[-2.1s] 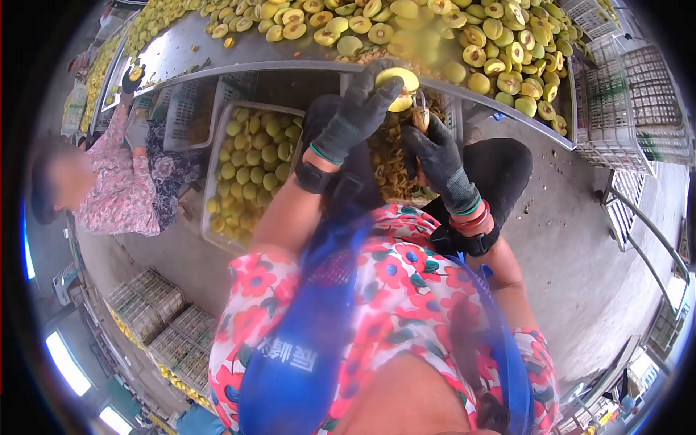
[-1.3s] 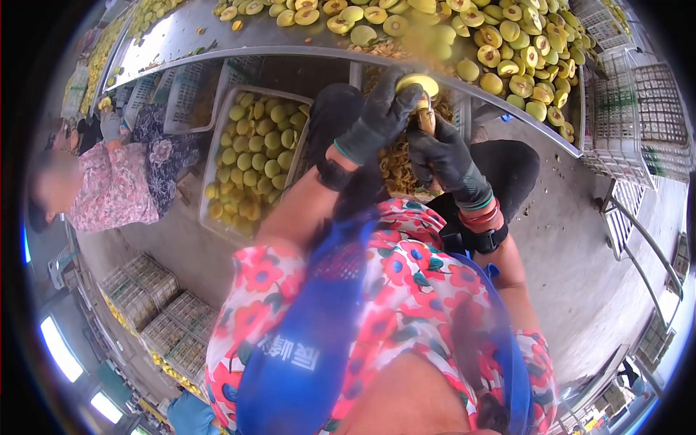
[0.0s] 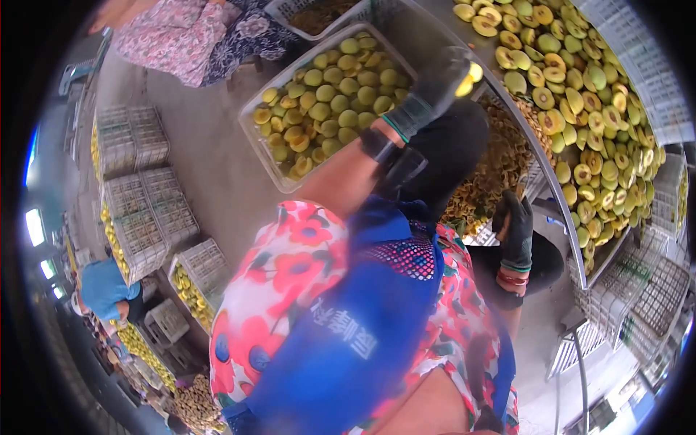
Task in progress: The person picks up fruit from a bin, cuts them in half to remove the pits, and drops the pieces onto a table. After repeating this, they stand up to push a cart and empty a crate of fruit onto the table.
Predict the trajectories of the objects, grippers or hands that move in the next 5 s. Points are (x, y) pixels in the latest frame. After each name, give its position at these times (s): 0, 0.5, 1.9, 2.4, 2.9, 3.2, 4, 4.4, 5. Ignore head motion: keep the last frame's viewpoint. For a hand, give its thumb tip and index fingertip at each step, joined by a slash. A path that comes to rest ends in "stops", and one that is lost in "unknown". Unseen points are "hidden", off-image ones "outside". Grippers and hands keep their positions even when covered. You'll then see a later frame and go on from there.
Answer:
wooden-handled pitting knife: (519, 194) (501, 191) (509, 205) (554, 185) (568, 193) (574, 191) (575, 192) (560, 194) (524, 183)
yellow-green fruit half: (515, 83) (515, 83) hidden (576, 145) (594, 179) (588, 173) (587, 173) (583, 181) (572, 196)
left hand: (463, 70)/(469, 60) (291, 86)/(271, 88) (528, 90)/(529, 75) (558, 138)/(571, 132) (588, 177)/(596, 163) (582, 163)/(587, 156) (579, 180)/(584, 163) (577, 169)/(582, 169) (584, 166)/(576, 185)
right hand: (505, 197)/(505, 199) (492, 190)/(492, 192) (498, 210)/(499, 208) (538, 190)/(540, 184) (554, 195)/(560, 186) (563, 190)/(564, 183) (562, 195)/(565, 179) (548, 201)/(544, 192) (521, 184)/(518, 173)

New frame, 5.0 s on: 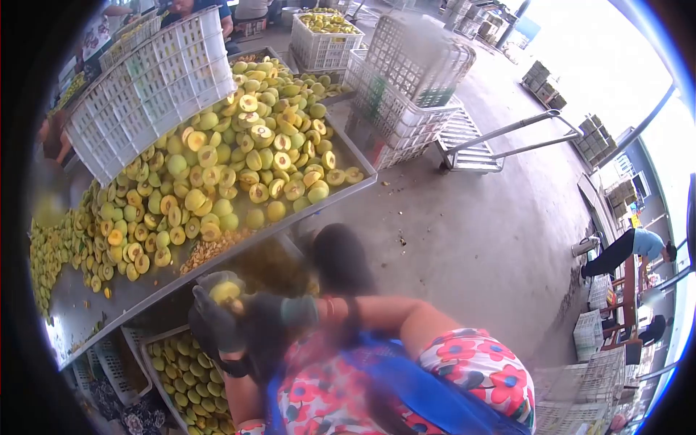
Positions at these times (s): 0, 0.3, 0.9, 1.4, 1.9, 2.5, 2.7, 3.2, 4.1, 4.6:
wooden-handled pitting knife: (236, 307) (234, 313) (252, 326) (243, 316) (256, 297) (258, 298) (258, 298) (270, 286) (261, 294) (268, 282)
yellow-green fruit half: (224, 293) (224, 297) (239, 317) (213, 322) hidden hidden hidden hidden hidden hidden
left hand: (196, 286)/(219, 279) (204, 297)/(220, 288) (226, 306)/(243, 306) (185, 312)/(202, 307) (189, 404)/(183, 403) (197, 411)/(193, 423) (196, 410)/(193, 423) (172, 403)/(175, 410) (181, 407)/(180, 410) (138, 296)/(135, 293)
right hand: (234, 314)/(229, 311) (244, 312)/(234, 310) (261, 341)/(258, 337) (256, 334)/(248, 331) (258, 306)/(256, 302) (260, 311)/(259, 302) (257, 308)/(260, 302) (272, 296)/(269, 288) (263, 305)/(261, 294) (270, 295)/(268, 280)

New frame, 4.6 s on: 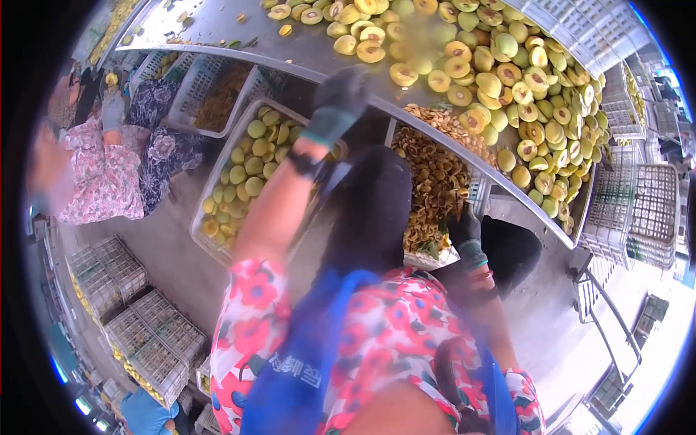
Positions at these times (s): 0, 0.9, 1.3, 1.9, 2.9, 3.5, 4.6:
wooden-handled pitting knife: (460, 207) (494, 217) (499, 243) (486, 234) (473, 208) (466, 247) (475, 223)
yellow-green fruit half: (403, 74) (483, 186) (490, 204) (485, 199) (450, 177) hidden hidden
left hand: (370, 76)/(365, 69) (502, 193)/(500, 177) (506, 218)/(503, 193) (493, 213)/(493, 194) (460, 177)/(458, 165) (258, 221)/(244, 221) (443, 84)/(437, 67)
right hand: (451, 216)/(461, 205) (477, 228)/(483, 222) (480, 257)/(486, 245) (474, 242)/(477, 233) (459, 231)/(458, 229) (460, 235)/(457, 229) (462, 231)/(462, 222)

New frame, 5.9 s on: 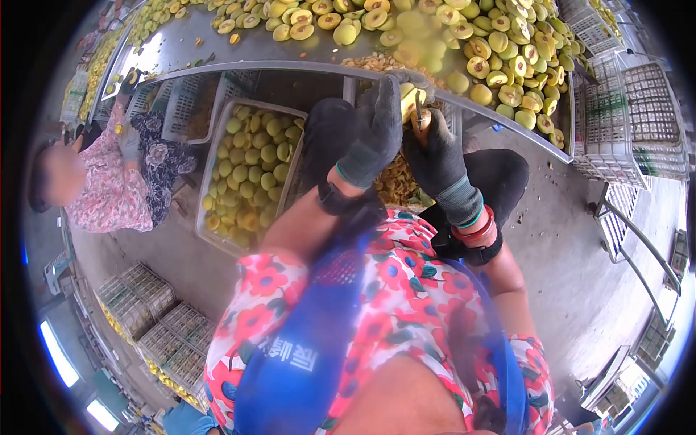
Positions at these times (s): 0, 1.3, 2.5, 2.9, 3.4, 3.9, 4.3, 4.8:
wooden-handled pitting knife: (420, 121) (395, 140) (412, 155) (419, 156) (421, 149) (436, 148) (440, 134) (434, 132)
yellow-green fruit half: (410, 101) (393, 115) hidden hidden hidden hidden hidden hidden
yellow-green fruit half: hidden hidden hidden hidden hidden hidden (406, 56) (426, 112)
left hand: (390, 77)/(422, 84) (362, 76)/(407, 98) (227, 193)/(227, 193) (259, 203)/(240, 200) (333, 45)/(330, 40) (400, 43)/(381, 35) (411, 65)/(402, 39) (422, 105)/(426, 89)
right hand: (405, 140)/(413, 118) (382, 157)/(379, 147) (405, 167)/(403, 153) (408, 166)/(411, 161) (416, 160)/(418, 157) (427, 157)/(431, 151) (430, 147)/(432, 134) (422, 146)/(431, 125)

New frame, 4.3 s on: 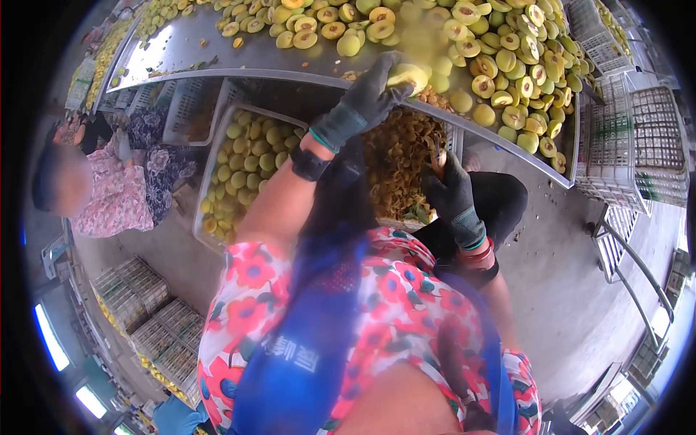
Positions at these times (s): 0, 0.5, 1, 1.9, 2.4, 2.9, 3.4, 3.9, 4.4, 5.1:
wooden-handled pitting knife: (438, 159) (430, 163) (415, 172) (407, 176) (406, 179) (403, 191) (414, 172) (421, 139) (435, 160) (424, 171)
yellow-green fruit half: (408, 78) (423, 143) (419, 145) (410, 149) (412, 155) (412, 171) (379, 115) (381, 123) (237, 153) hidden
left hand: (412, 89)/(405, 59) (418, 137)/(425, 117) (410, 133)/(413, 126) (381, 112)/(421, 135) (386, 123)/(422, 140) (414, 144)/(425, 167) (383, 136)/(363, 91) (403, 141)/(391, 112) (238, 156)/(225, 141) (254, 199)/(237, 194)
right hand: (427, 171)/(430, 159) (416, 176)/(427, 157) (402, 184)/(410, 166) (391, 183)/(392, 173) (389, 194)/(389, 183) (388, 218)/(388, 205) (394, 201)/(394, 192) (394, 154)/(413, 140) (426, 169)/(435, 155) (412, 176)/(423, 166)

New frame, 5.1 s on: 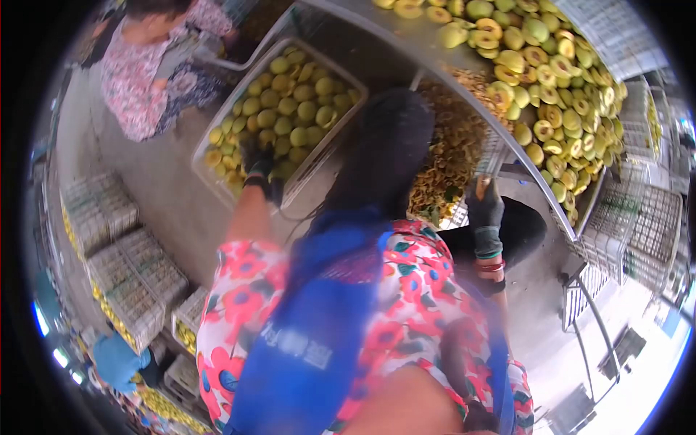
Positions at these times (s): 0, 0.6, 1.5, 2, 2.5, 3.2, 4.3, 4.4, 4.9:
wooden-handled pitting knife: (483, 184) (505, 187) (550, 179) (534, 179) (518, 179) (506, 198) (471, 181) (467, 179) (462, 182)
yellow-green fruit half: hidden hidden (522, 158) (525, 139) (533, 155) (518, 168) hidden hidden hidden
left hand: (273, 145)/(256, 133) (493, 91)/(505, 84) (520, 169)/(523, 146) (532, 141)/(528, 129) (534, 161)/(535, 144) (519, 171)/(520, 158) (257, 158)/(243, 160) (263, 163)/(249, 165) (285, 157)/(272, 147)
right hand: (471, 185)/(483, 179) (490, 189)/(502, 184) (530, 176)/(540, 171) (519, 179)/(531, 171) (499, 182)/(510, 173) (487, 218)/(487, 202) (460, 185)/(463, 186) (458, 186)/(462, 186) (450, 191)/(456, 185)

